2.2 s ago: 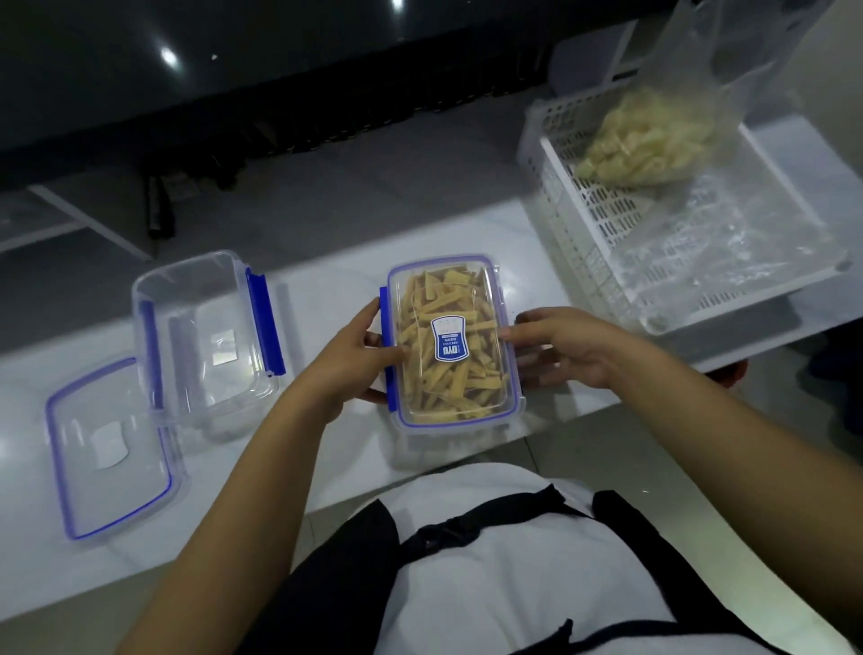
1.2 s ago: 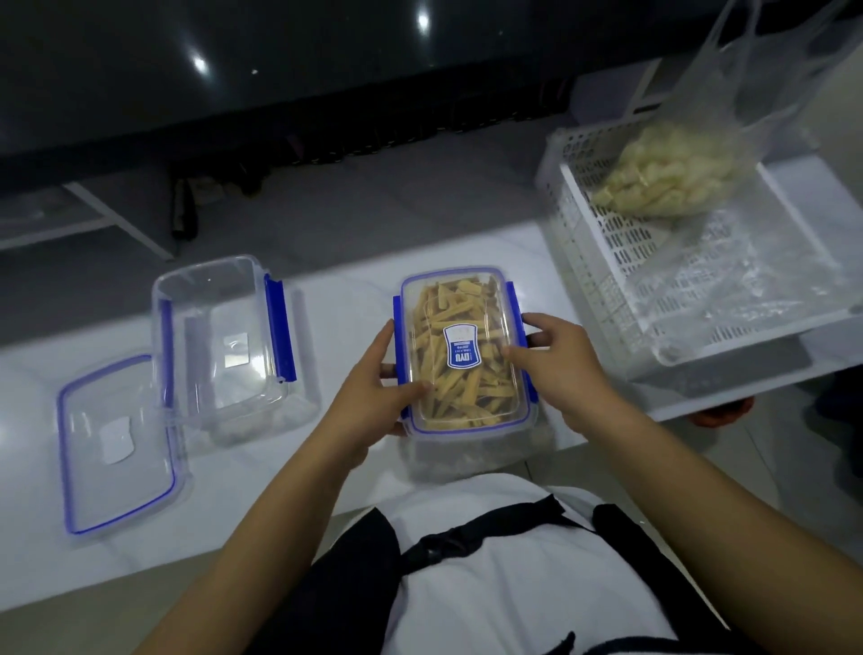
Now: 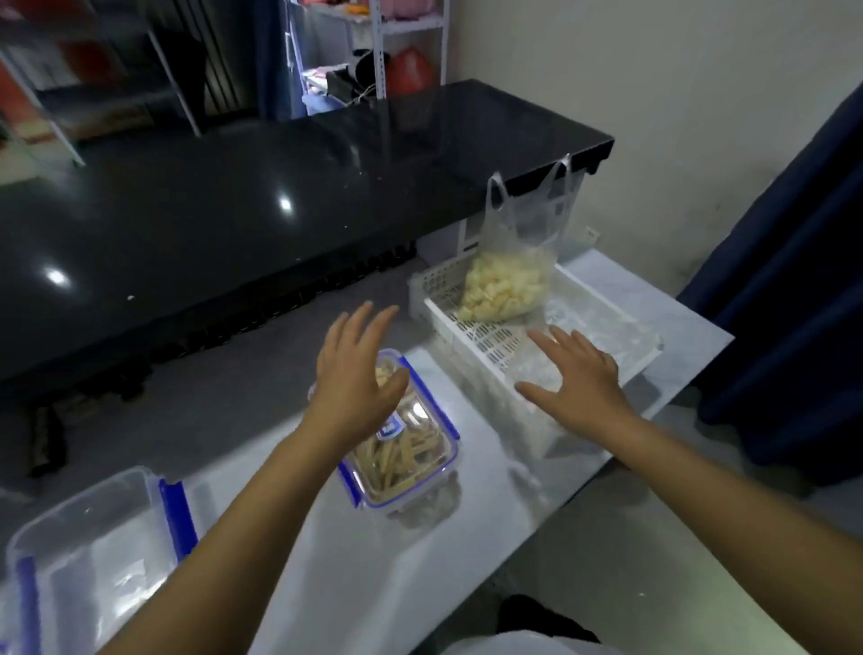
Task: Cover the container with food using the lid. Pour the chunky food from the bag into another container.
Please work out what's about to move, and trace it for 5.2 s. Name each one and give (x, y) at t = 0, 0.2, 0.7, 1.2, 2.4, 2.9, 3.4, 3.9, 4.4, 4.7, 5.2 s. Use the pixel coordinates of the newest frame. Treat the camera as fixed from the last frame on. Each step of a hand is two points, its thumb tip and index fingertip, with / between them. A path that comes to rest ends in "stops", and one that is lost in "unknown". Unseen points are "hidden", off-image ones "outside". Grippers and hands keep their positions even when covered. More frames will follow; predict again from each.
clear plastic bag for pale food chunks: (510, 267) (510, 267) (494, 278) (496, 278) (388, 320) (203, 468) (214, 497) (224, 496) (226, 507) (222, 505) (227, 492)
left hand: (408, 361)/(394, 298) (459, 253)/(472, 173) (538, 193)/(566, 180) (538, 194)/(537, 197) (362, 131)/(376, 123) outside outside outside outside outside outside
right hand: (519, 381)/(533, 330) (565, 365)/(573, 325) (576, 346)/(572, 318) (576, 350)/(575, 322) (443, 302)/(414, 343) (230, 484)/(197, 532) (184, 539)/(192, 521) (188, 516)/(201, 489) (194, 494)/(199, 477) (182, 495)/(195, 472) (198, 476)/(196, 464)

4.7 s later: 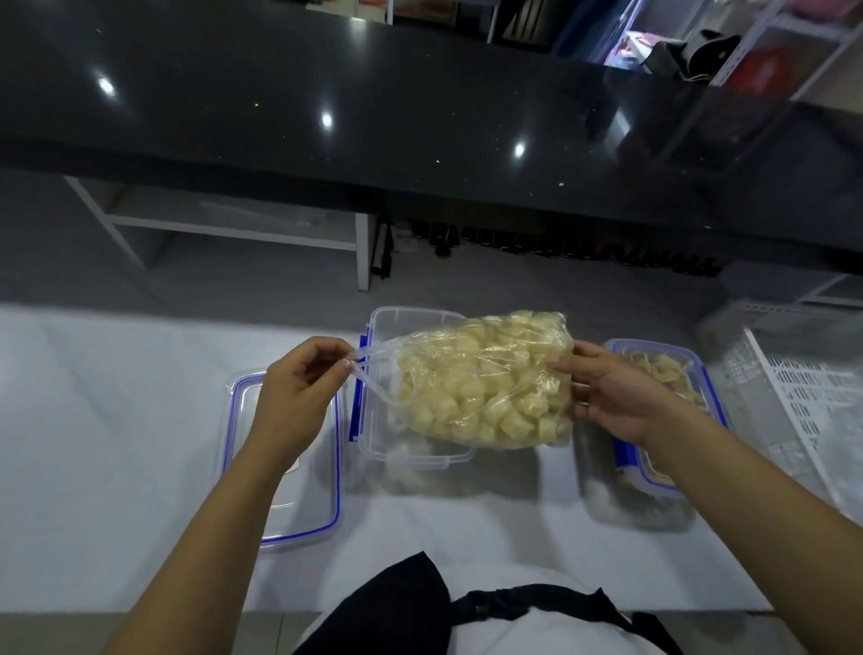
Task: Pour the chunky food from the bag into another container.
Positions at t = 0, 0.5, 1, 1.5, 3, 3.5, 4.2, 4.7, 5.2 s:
clear plastic bag for pale food chunks: (479, 380) (484, 374) (480, 365) (482, 347) (447, 363) (450, 357) (445, 342) (446, 341) (450, 331)
left hand: (349, 361)/(358, 354) (370, 382)/(379, 375) (376, 378)/(386, 371) (374, 380)/(382, 372) (414, 260)/(426, 259) (394, 259)/(407, 257) (373, 228)/(387, 227) (374, 233)/(385, 227) (398, 315)/(401, 295)
right hand: (545, 365)/(535, 351) (554, 358)/(549, 346) (547, 316)/(540, 314) (558, 288)/(546, 289) (502, 362)/(497, 355) (511, 353)/(507, 355) (529, 300)/(521, 304) (533, 288)/(523, 283) (513, 383)/(517, 362)

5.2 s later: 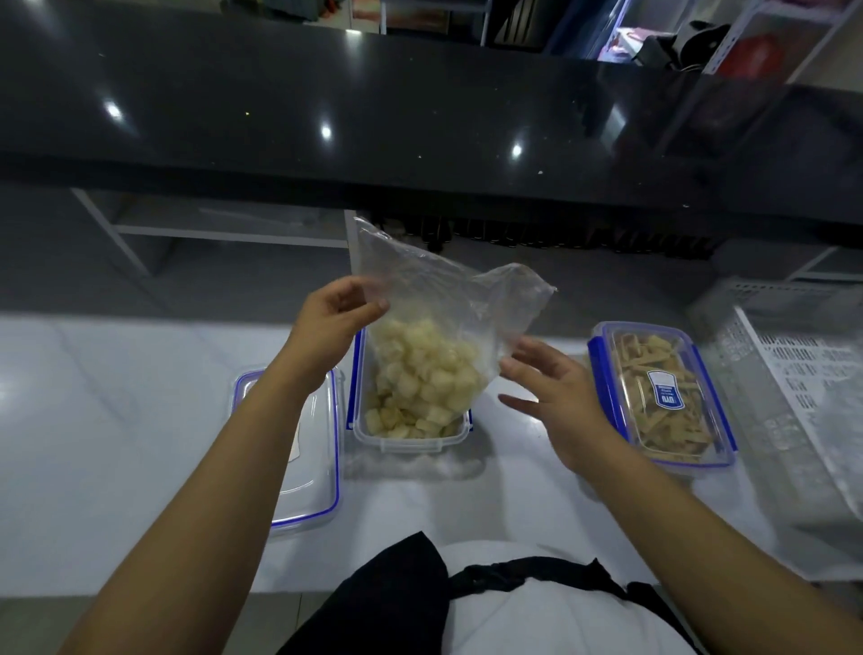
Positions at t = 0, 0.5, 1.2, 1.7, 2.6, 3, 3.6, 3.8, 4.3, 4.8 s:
clear plastic bag for pale food chunks: (438, 317) (435, 277) (428, 256) (430, 221) (487, 239) (744, 248) outside outside stops
left hand: (386, 303)/(387, 283) (371, 268)/(381, 268) (352, 258)/(364, 260) (349, 228)/(363, 232) (385, 229)/(401, 234) (611, 229)/(623, 229) outside outside/(842, 304) outside/(805, 387) (811, 376)/(758, 322)
right hand: (499, 363)/(502, 343) (483, 319)/(475, 317) (484, 292)/(479, 293) (495, 266)/(488, 265) (538, 299)/(529, 299) (728, 325)/(728, 317) outside outside (822, 423)/(819, 377) outside/(862, 316)

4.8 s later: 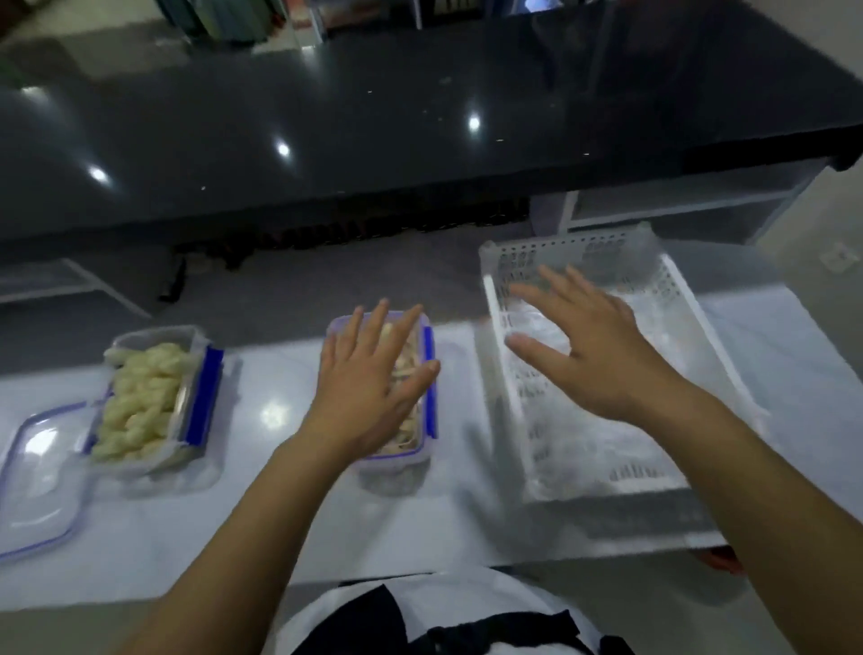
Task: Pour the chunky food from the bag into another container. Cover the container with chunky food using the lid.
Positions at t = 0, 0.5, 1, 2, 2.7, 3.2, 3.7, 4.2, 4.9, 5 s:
clear container with blue latches: (152, 401) (152, 401) (152, 401) (152, 401) (152, 401) (157, 396) (172, 418) (175, 417) (178, 429) (173, 429)
clear lid with blue rim: (43, 477) (43, 477) (43, 477) outside outside (178, 421) (167, 405) (176, 434) (180, 422) (178, 422)
left hand: (429, 357)/(411, 304) (73, 549)/(17, 526) (17, 529)/outside outside outside (95, 392)/(110, 365) (119, 440)/(127, 407) (121, 444)/(128, 414) (117, 453)/(127, 419) (108, 442)/(115, 410)
right hand: (505, 333)/(503, 281) (154, 521)/(166, 458) outside/(15, 510) outside outside (85, 439)/(184, 337) (89, 431)/(159, 338) (112, 461)/(167, 369) (105, 440)/(167, 361) (103, 431)/(168, 360)

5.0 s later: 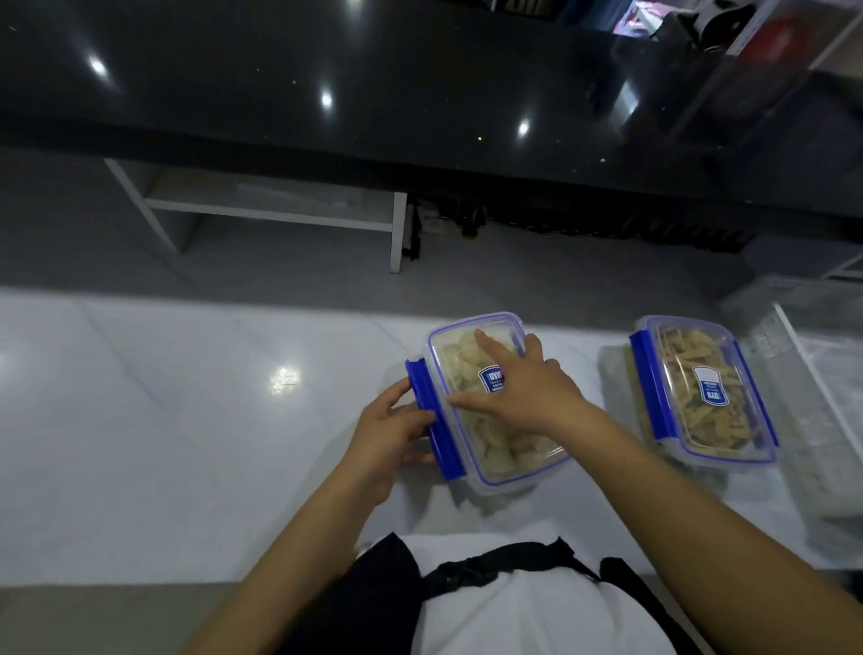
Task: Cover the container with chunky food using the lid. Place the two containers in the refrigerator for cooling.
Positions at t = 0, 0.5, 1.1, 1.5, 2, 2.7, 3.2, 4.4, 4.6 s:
clear container with blue latches: (488, 405) (471, 406) (473, 405) (472, 402) (499, 416) (703, 462) outside outside outside
clear lid with blue rim: (495, 398) (471, 399) (472, 399) (471, 397) (498, 409) (703, 455) outside outside outside
left hand: (434, 411)/(429, 376) (435, 399)/(414, 348) (434, 401)/(416, 349) (435, 400)/(415, 348) (469, 421)/(446, 368) (663, 504)/(652, 418) outside outside outside
right hand: (449, 400)/(480, 331) (502, 398)/(517, 372) (513, 401)/(520, 373) (510, 393)/(517, 365) (537, 427)/(553, 377) (807, 558)/(780, 481) outside outside unknown

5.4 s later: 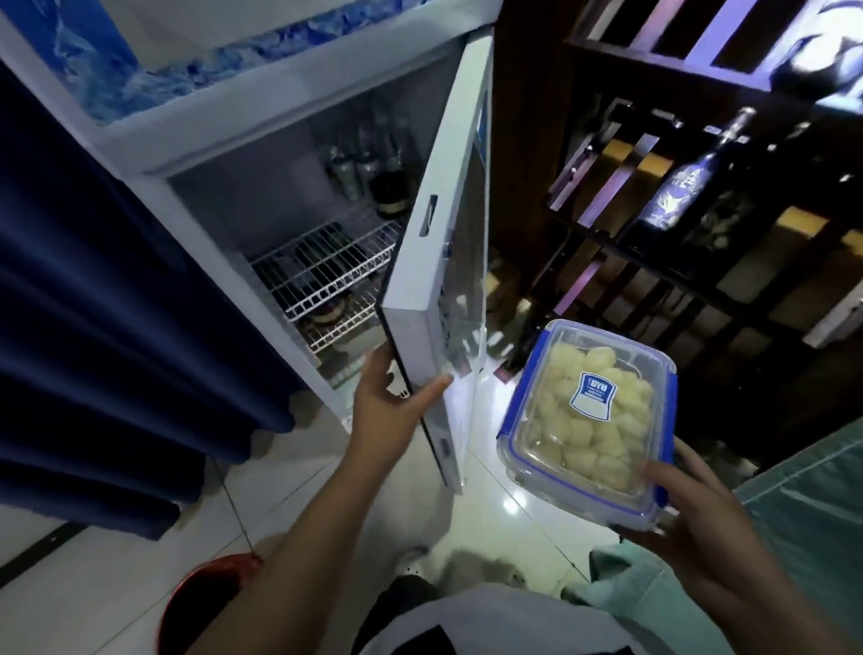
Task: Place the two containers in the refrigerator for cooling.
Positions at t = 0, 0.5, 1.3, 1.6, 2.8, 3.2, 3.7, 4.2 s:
clear container with blue latches: (591, 423) (744, 476) (720, 494) (610, 417) (351, 241) (371, 232) (363, 214) (354, 209)
clear lid with blue rim: (593, 409) (751, 462) (727, 483) (611, 407) (348, 235) (368, 227) (359, 209) (350, 204)
white-framed glass refrigerator door: (445, 263) (511, 264) (563, 229) stops
left hand: (444, 375)/(407, 332) (627, 371)/(609, 319) (638, 401)/(639, 384) (550, 439)/(547, 393) (341, 273)/(335, 264) (367, 253)/(353, 244) (380, 281)/(365, 242) (379, 271)/(353, 236)
right hand: (633, 471)/(636, 426) (801, 533)/(802, 490) (764, 555)/(796, 515) (662, 461)/(661, 412) (379, 273)/(372, 242) (402, 264)/(393, 246) (397, 243)/(386, 224) (397, 255)/(382, 220)

